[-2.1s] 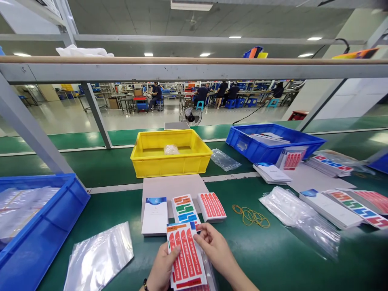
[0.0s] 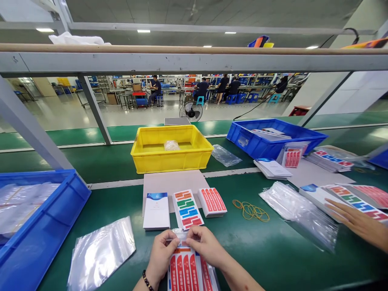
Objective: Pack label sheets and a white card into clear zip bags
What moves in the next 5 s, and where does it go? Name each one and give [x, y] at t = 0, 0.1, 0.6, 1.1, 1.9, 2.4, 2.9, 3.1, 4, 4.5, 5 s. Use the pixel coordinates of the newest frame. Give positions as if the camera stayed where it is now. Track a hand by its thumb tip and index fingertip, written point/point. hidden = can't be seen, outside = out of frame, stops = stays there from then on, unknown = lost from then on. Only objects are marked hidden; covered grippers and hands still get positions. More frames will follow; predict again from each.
red label sheet: [184, 273] [183, 273] [184, 273] [194, 265] [191, 263] [194, 260] stops
clear zip bag: [185, 263] [184, 263] [185, 262] [193, 263] [192, 261] [193, 258] stops
clear zip bag: hidden hidden hidden hidden [104, 256] [131, 258] [157, 260] [161, 264] [154, 276] [160, 270] [155, 270]
left hand: [181, 238]/[177, 245] [182, 238]/[178, 245] [183, 240]/[179, 247] [172, 235]/[174, 230] [146, 240]/[148, 235] unknown
right hand: [186, 241]/[190, 245] [185, 241]/[188, 245] [186, 241]/[187, 246] [193, 230]/[190, 233] [179, 280]/[176, 240] [184, 262]/[177, 251] [169, 257]/[163, 243] [169, 267]/[166, 240] [174, 258]/[178, 273] [174, 259]/[169, 244] [175, 270]/[177, 274]

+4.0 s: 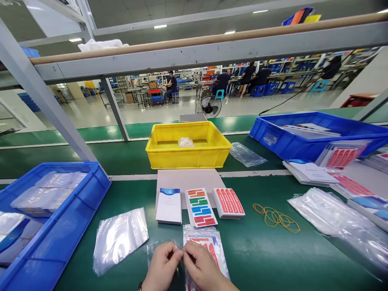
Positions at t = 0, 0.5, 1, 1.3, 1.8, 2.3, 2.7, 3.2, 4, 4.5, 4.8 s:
white card with blue top: [169, 205] [169, 205] [169, 205] [168, 205] [167, 241] [196, 248] [194, 244] [191, 241] hidden hidden hidden
multicolor label sheet: [201, 207] [201, 207] [201, 207] [201, 207] [201, 207] [200, 207] [201, 207] [202, 196] [191, 236] [190, 238] [188, 238]
red label sheet: [229, 202] [229, 202] [229, 202] [229, 202] [229, 202] [229, 202] [229, 202] [229, 202] [229, 202] [231, 197] [200, 230]
left hand: [182, 250]/[176, 262] [174, 242]/[168, 253] [164, 255]/[163, 260] [166, 251]/[159, 262] [161, 231]/[168, 235] [191, 246]/[199, 252] [191, 243]/[198, 246] [185, 227]/[197, 237] [190, 227]/[190, 236] [187, 226]/[191, 235] [182, 222]/[192, 228]
right hand: [184, 251]/[188, 266] [184, 252]/[180, 237] [185, 263]/[187, 266] [174, 224]/[168, 216] [183, 229]/[180, 231] [204, 198]/[203, 192] [205, 190]/[205, 194] [212, 183]/[208, 190] [229, 197]/[237, 200] [239, 194]/[240, 200] [210, 222]/[213, 230]

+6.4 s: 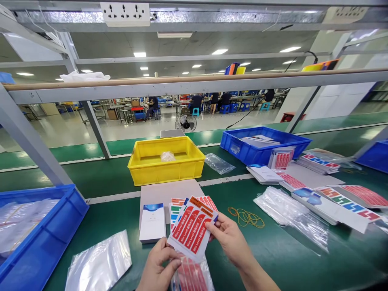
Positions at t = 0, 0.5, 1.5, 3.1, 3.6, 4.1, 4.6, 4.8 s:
clear zip bag: [190, 273] [187, 273] [186, 264] [190, 264] stops
multicolor label sheet: [196, 222] [184, 249] hidden hidden hidden hidden hidden hidden
red label sheet: [192, 230] [185, 258] [188, 275] [190, 263] [190, 263] hidden hidden hidden
clear zip bag: hidden [102, 259] [102, 259] [153, 269] [162, 265] [160, 263] [166, 263] [160, 262]
left hand: [180, 258]/[183, 266] [179, 255]/[183, 262] [178, 252]/[174, 259] [149, 272]/[143, 288] [166, 256]/[163, 273] unknown

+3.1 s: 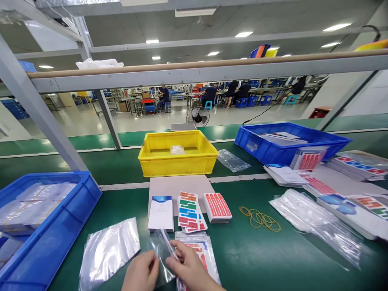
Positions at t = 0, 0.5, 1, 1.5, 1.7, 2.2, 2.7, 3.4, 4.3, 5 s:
clear zip bag: [161, 257] [170, 254] [168, 252] [173, 252] [169, 251] [160, 262] [158, 269] hidden [210, 255] [210, 255]
white card with blue top: [161, 213] [161, 213] [161, 213] [161, 213] [161, 213] [161, 213] [159, 219] [184, 251] hidden hidden
multicolor label sheet: [188, 210] [188, 210] [188, 210] [188, 210] [188, 210] [188, 210] [188, 210] [189, 210] [180, 243] [181, 244]
left hand: [157, 258]/[151, 272] [173, 246]/[170, 261] unknown
right hand: [169, 256]/[164, 247] [175, 262]/[172, 259] [182, 255]/[182, 266] [184, 243]/[180, 246] [179, 254]/[173, 247] [171, 253]/[174, 260] [165, 235]/[166, 242] [196, 200]/[193, 195] [195, 215]/[194, 222] [219, 201]/[225, 203]

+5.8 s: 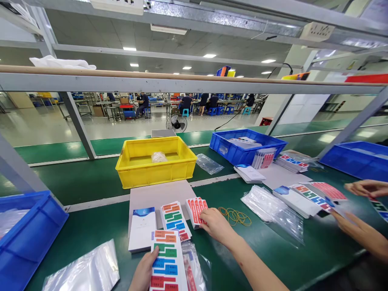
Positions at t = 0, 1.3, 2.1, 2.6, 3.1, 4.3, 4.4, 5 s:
clear zip bag: [197, 267] [180, 288] [166, 267] [167, 271] [165, 273] [179, 273] stops
multicolor label sheet: [166, 262] [171, 254] [163, 254] hidden hidden hidden hidden hidden
red label sheet: [198, 211] [176, 253] [164, 260] [168, 281] [168, 285] [182, 280] stops
clear zip bag: hidden hidden hidden hidden [77, 289] [79, 290] [79, 290] outside
left hand: [162, 244]/[166, 255] [169, 260]/[173, 263] [161, 252]/[159, 262] [164, 253]/[161, 255] [165, 252]/[162, 260] [92, 289]/outside outside [150, 271]/outside
right hand: [202, 222]/[201, 224] [183, 233]/[182, 230] [171, 239]/[169, 230] [177, 259]/[169, 246] [169, 253]/[174, 258] outside/[162, 267] outside/[162, 270] [158, 288]/[145, 269]

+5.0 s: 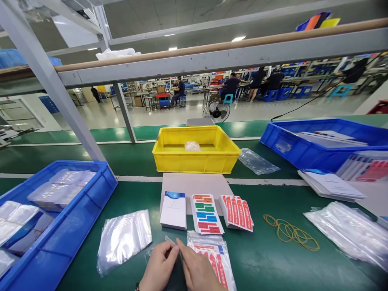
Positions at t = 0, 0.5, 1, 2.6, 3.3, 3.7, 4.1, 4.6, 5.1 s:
clear zip bag: [165, 259] [168, 258] [173, 250] [220, 252] [220, 252] [220, 252] [220, 252] [220, 252] hidden
white card with blue top: [174, 209] [174, 209] [174, 209] [183, 243] hidden hidden hidden hidden hidden
multicolor label sheet: [206, 213] [206, 213] [206, 213] [206, 214] [199, 234] [193, 236] [195, 240] [196, 243] [194, 246]
red label sheet: [238, 213] [238, 213] [238, 213] [238, 213] [238, 213] [238, 213] [234, 206] [234, 207] [203, 230]
left hand: [179, 245]/[175, 261] [182, 248]/[177, 261] [180, 248]/[175, 257] [178, 240]/[187, 246] [185, 224]/[197, 234] [185, 227]/[193, 234] [191, 228]/[196, 238] [193, 230]/[199, 240] [188, 223]/[200, 235]
right hand: [184, 261]/[173, 242] [187, 249]/[190, 264] [190, 240]/[188, 243] [210, 200]/[208, 196] [208, 216]/[209, 224] [247, 225]/[236, 214] [240, 215]/[235, 220] [235, 219]/[238, 223] [217, 247]/[208, 238]

